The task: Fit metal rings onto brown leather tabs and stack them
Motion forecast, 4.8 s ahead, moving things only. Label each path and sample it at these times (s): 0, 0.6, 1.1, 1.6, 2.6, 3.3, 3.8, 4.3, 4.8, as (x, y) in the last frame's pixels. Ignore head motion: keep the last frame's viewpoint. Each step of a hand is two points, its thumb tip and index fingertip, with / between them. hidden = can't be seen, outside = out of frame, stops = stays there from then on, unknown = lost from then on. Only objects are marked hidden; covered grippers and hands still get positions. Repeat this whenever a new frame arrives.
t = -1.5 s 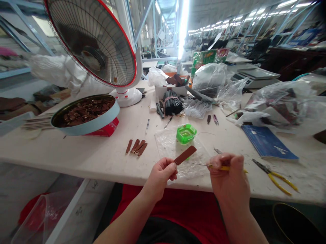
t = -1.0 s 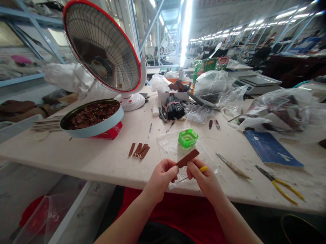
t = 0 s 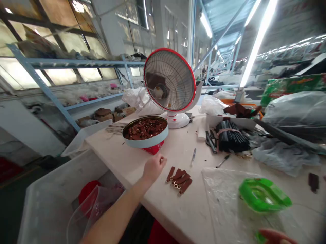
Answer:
left hand: (165, 159)/(164, 159) (146, 129)/(148, 131) outside outside unknown

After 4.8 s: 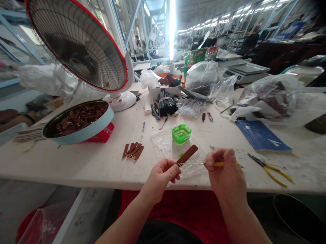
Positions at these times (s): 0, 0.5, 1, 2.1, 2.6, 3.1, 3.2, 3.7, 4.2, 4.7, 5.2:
yellow-handled awl: (218, 164) (221, 174) (196, 173) hidden hidden hidden (165, 167) (203, 179) (196, 177) (194, 178) (198, 180)
brown leather tab: (187, 155) (181, 157) (185, 159) hidden hidden hidden hidden hidden hidden hidden hidden
brown leather tab: hidden hidden hidden hidden hidden (91, 117) (124, 144) (194, 158) (193, 157) (190, 165) (194, 166)
left hand: (180, 165)/(177, 169) (171, 167)/(170, 170) (176, 172)/(174, 174) (72, 134)/(75, 135) (78, 117)/(74, 119) (85, 126)/(86, 126) (106, 140)/(110, 139) (181, 178)/(176, 181) (180, 175)/(178, 179) (182, 186)/(175, 181) (177, 177)/(171, 181)
right hand: (231, 151)/(214, 157) (227, 159)/(213, 168) (184, 163)/(185, 175) (159, 159)/(161, 160) unknown

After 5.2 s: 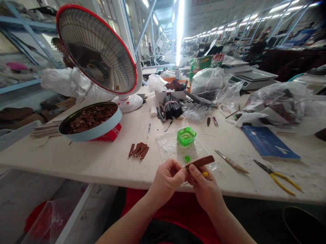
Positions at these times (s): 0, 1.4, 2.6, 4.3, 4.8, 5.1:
yellow-handled awl: (205, 174) (200, 148) (198, 168) hidden (187, 167) (182, 158)
brown leather tab: (201, 162) (176, 143) (183, 153) hidden hidden hidden
brown leather tab: hidden hidden hidden hidden (167, 160) (169, 150)
left hand: (187, 170)/(181, 174) (170, 151)/(169, 154) (175, 164)/(173, 166) (95, 111)/(96, 110) (156, 152)/(158, 149) (158, 148)/(161, 145)
right hand: (191, 167)/(190, 170) (196, 141)/(193, 146) (186, 161)/(183, 164) unknown

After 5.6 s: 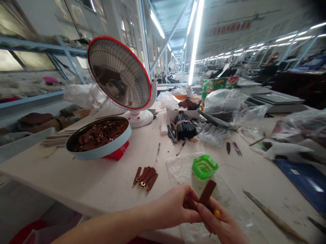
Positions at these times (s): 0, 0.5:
yellow-handled awl: (216, 214) (256, 221)
brown leather tab: (206, 194) (235, 205)
left hand: (204, 223)/(196, 203) (224, 220)/(216, 215)
right hand: (200, 204)/(194, 203) (239, 214)/(228, 214)

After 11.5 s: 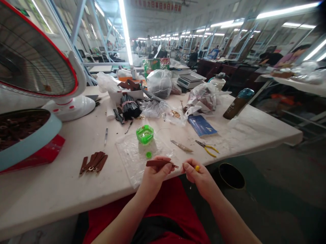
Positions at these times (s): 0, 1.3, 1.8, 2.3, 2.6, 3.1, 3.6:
yellow-handled awl: (197, 168) (194, 165) (180, 169) (166, 169) (163, 171) (159, 182) (162, 176)
brown leather tab: (158, 163) (161, 161) (153, 161) (145, 158) (144, 163) (139, 163) (152, 168)
small gold metal ring: hidden (178, 163) (168, 163) (156, 165) (152, 166) hidden hidden
left hand: (172, 165)/(169, 162) (176, 161)/(172, 158) (166, 162)/(162, 161) (152, 163)/(153, 167) (149, 166)/(150, 170) (144, 173)/(147, 174) (145, 185)/(148, 185)
right hand: (184, 165)/(183, 171) (180, 162)/(181, 165) (169, 165)/(170, 172) (156, 166)/(158, 172) (151, 167)/(154, 173) (150, 180)/(145, 176) (149, 177)/(152, 174)

